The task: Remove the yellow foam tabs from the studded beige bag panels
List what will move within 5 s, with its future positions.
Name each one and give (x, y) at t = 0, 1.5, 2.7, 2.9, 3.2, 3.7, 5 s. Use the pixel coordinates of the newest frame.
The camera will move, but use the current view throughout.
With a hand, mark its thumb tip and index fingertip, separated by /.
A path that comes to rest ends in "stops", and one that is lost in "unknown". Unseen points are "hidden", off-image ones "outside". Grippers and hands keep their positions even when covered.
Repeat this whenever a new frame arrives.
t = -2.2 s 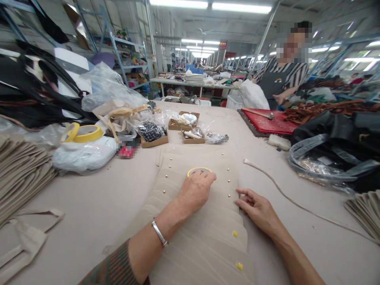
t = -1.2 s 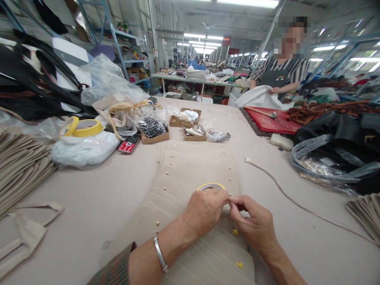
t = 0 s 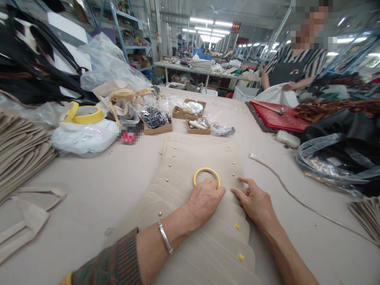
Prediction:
thin yellow tape roll: (207, 180) (216, 183) (204, 180) (204, 179) (204, 180) (205, 180) (216, 180)
left hand: (217, 194)/(219, 196) (228, 199)/(236, 186) (216, 191)/(217, 193) (215, 191)/(217, 192) (215, 191)/(217, 193) (218, 191)/(218, 192) (227, 192)/(226, 196)
right hand: (235, 188)/(236, 184) (235, 199)/(228, 198) (236, 190)/(235, 194) (233, 196)/(233, 202) (232, 195)/(230, 196) (233, 195)/(230, 197) (236, 185)/(236, 189)

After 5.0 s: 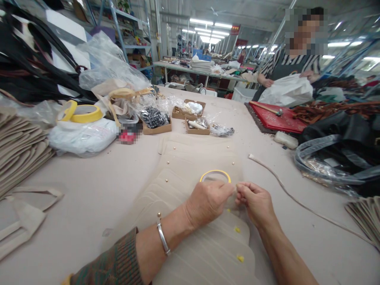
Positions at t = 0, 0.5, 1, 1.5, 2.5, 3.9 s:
thin yellow tape roll: (215, 180) (209, 181) (207, 181) (207, 177) (211, 179) (207, 175)
left hand: (226, 193)/(226, 196) (219, 195)/(220, 197) (219, 195)/(218, 196) (215, 189)/(220, 192) (224, 190)/(225, 190) (214, 188)/(218, 189)
right hand: (235, 185)/(235, 190) (230, 182)/(229, 186) (234, 184)/(232, 185) (230, 186)/(227, 190) (231, 191)/(226, 193) (234, 190)/(233, 193)

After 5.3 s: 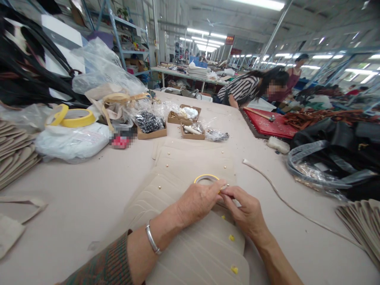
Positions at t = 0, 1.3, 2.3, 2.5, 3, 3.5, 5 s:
thin yellow tape roll: (207, 184) (205, 182) (200, 175) (205, 175) (207, 180) (210, 183) (205, 183)
left hand: (219, 198)/(225, 183) (215, 196)/(216, 197) (207, 186)/(210, 188) (211, 189)/(216, 188) (219, 195)/(224, 186) (223, 194)/(221, 199) (216, 195)/(216, 197)
right hand: (225, 197)/(220, 196) (227, 184)/(228, 184) (226, 204)/(224, 208) (228, 195)/(224, 196) (226, 194)/(220, 195) (229, 190)/(229, 195) (227, 196)/(225, 199)

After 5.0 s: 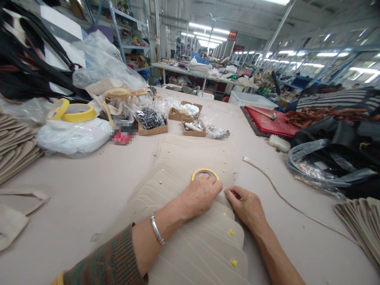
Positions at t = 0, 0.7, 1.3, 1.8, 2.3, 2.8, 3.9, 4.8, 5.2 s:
thin yellow tape roll: (205, 179) (208, 179) (210, 175) (206, 178) (205, 177) (195, 165) (209, 176) (205, 174) (205, 174)
left hand: (216, 191)/(216, 193) (220, 191)/(226, 177) (223, 188)/(220, 192) (217, 192)/(218, 192) (214, 190)/(216, 191) (205, 175)/(207, 177) (222, 187)/(220, 191) (215, 187)/(215, 188) (214, 187)/(215, 187)
right hand: (227, 192)/(225, 195) (226, 190)/(220, 189) (227, 184)/(228, 190) (226, 180)/(225, 184) (228, 182)/(227, 184) (225, 189)/(223, 193) (227, 186)/(226, 189) stops

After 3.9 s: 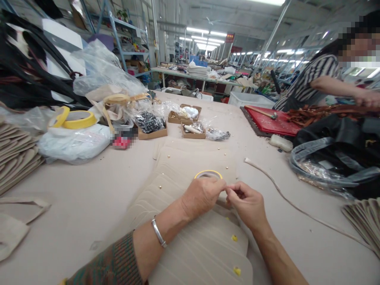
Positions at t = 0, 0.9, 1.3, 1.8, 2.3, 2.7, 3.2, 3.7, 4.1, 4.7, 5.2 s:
thin yellow tape roll: (209, 179) (206, 177) (205, 177) (207, 176) (209, 180) (210, 178) (206, 179) (206, 179) (206, 178) (202, 170) (207, 179)
left hand: (223, 190)/(221, 194) (216, 190)/(216, 191) (215, 190)/(216, 191) (217, 190)/(218, 189) (219, 192)/(224, 184) (222, 188)/(221, 191) (217, 192)/(216, 193) (217, 192)/(216, 193) (215, 191)/(216, 194) (211, 182)/(213, 184) (219, 191)/(223, 181)
right hand: (228, 189)/(227, 192) (229, 187)/(228, 189) (230, 189)/(227, 191) (228, 200)/(227, 208) (227, 192)/(222, 192) (227, 187)/(227, 191) (230, 185)/(231, 188) (228, 188)/(227, 190) (229, 190)/(228, 194) (227, 197)/(226, 203) (224, 190)/(218, 188)

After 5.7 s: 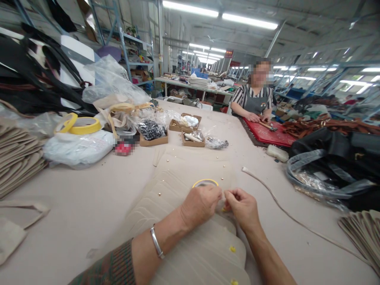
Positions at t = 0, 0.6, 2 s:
thin yellow tape roll: (205, 188) (195, 184) (197, 185)
left hand: (218, 197)/(217, 200) (205, 195)/(206, 196) (207, 201)/(209, 202)
right hand: (226, 193)/(226, 198) (227, 190)/(226, 193) (221, 198)/(218, 202)

